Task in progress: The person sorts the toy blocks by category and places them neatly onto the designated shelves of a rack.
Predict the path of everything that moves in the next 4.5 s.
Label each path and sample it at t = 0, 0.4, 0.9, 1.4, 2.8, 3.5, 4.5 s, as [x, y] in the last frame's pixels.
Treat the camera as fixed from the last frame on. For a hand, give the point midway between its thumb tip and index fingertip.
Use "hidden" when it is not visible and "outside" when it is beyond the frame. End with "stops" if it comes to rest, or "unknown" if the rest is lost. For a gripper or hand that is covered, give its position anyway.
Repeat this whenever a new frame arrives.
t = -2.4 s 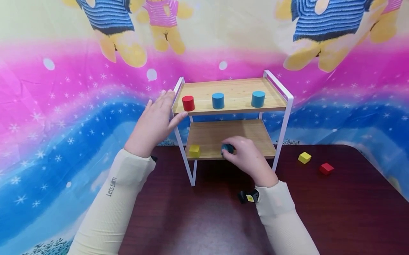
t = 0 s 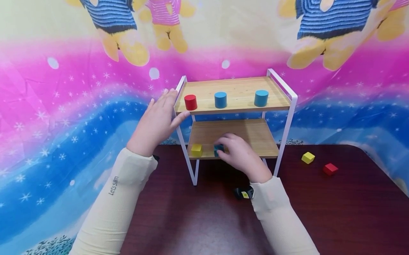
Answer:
right hand: [217, 149] [221, 151] [231, 155] [243, 161] [282, 161] [299, 159] [317, 160]

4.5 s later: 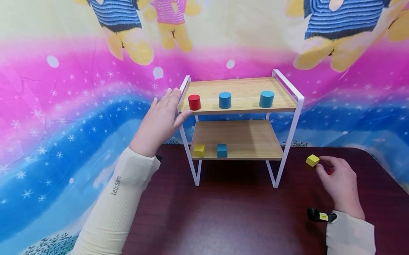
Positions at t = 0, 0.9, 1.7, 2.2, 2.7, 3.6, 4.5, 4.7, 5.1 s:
red cube: [336, 172] [336, 172] [336, 172] [336, 172] [335, 171] [336, 170] [333, 171] [331, 171] [327, 174]
right hand: [323, 163] [342, 170] [345, 175] [346, 176] [342, 171] [338, 169] [335, 168] [333, 169] [328, 172]

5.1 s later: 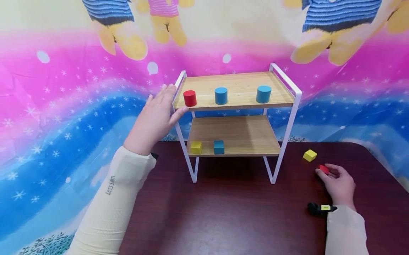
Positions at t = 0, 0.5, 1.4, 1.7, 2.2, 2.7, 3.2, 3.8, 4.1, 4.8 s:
red cube: [324, 169] [322, 170] [322, 167] [323, 164] [321, 160] [321, 156] [318, 154] [315, 152] [311, 152] [305, 152]
right hand: [325, 168] [322, 168] [323, 165] [323, 163] [321, 160] [321, 156] [318, 153] [313, 152] [310, 151] [304, 150]

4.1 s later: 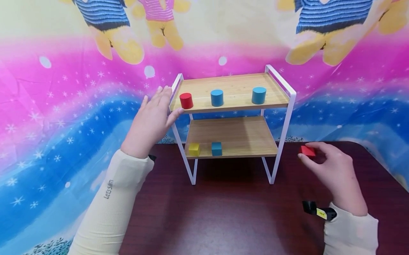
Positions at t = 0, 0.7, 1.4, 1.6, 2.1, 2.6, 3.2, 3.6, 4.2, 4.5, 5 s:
red cube: [307, 152] [301, 151] [290, 153] [286, 154] [280, 154] [269, 154] [255, 155] [248, 150] [242, 145] [240, 145] [238, 147]
right hand: [306, 151] [300, 150] [288, 154] [284, 154] [280, 153] [269, 154] [255, 156] [247, 151] [241, 146] [240, 146] [237, 147]

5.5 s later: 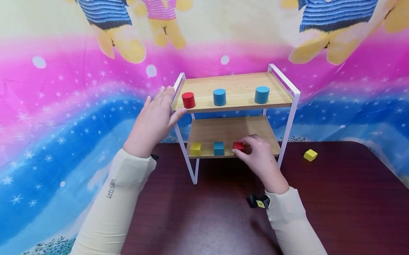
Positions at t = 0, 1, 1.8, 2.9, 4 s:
right hand: [238, 147] [250, 151] [266, 152] [294, 145] [312, 145]

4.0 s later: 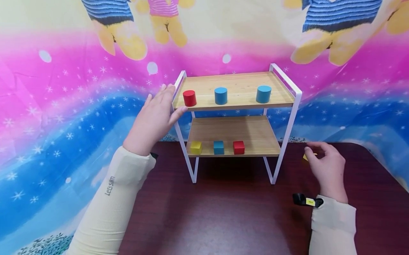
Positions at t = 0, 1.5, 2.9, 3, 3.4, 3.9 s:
right hand: [312, 145] [314, 162] [316, 156] [315, 156] [311, 152] [309, 154]

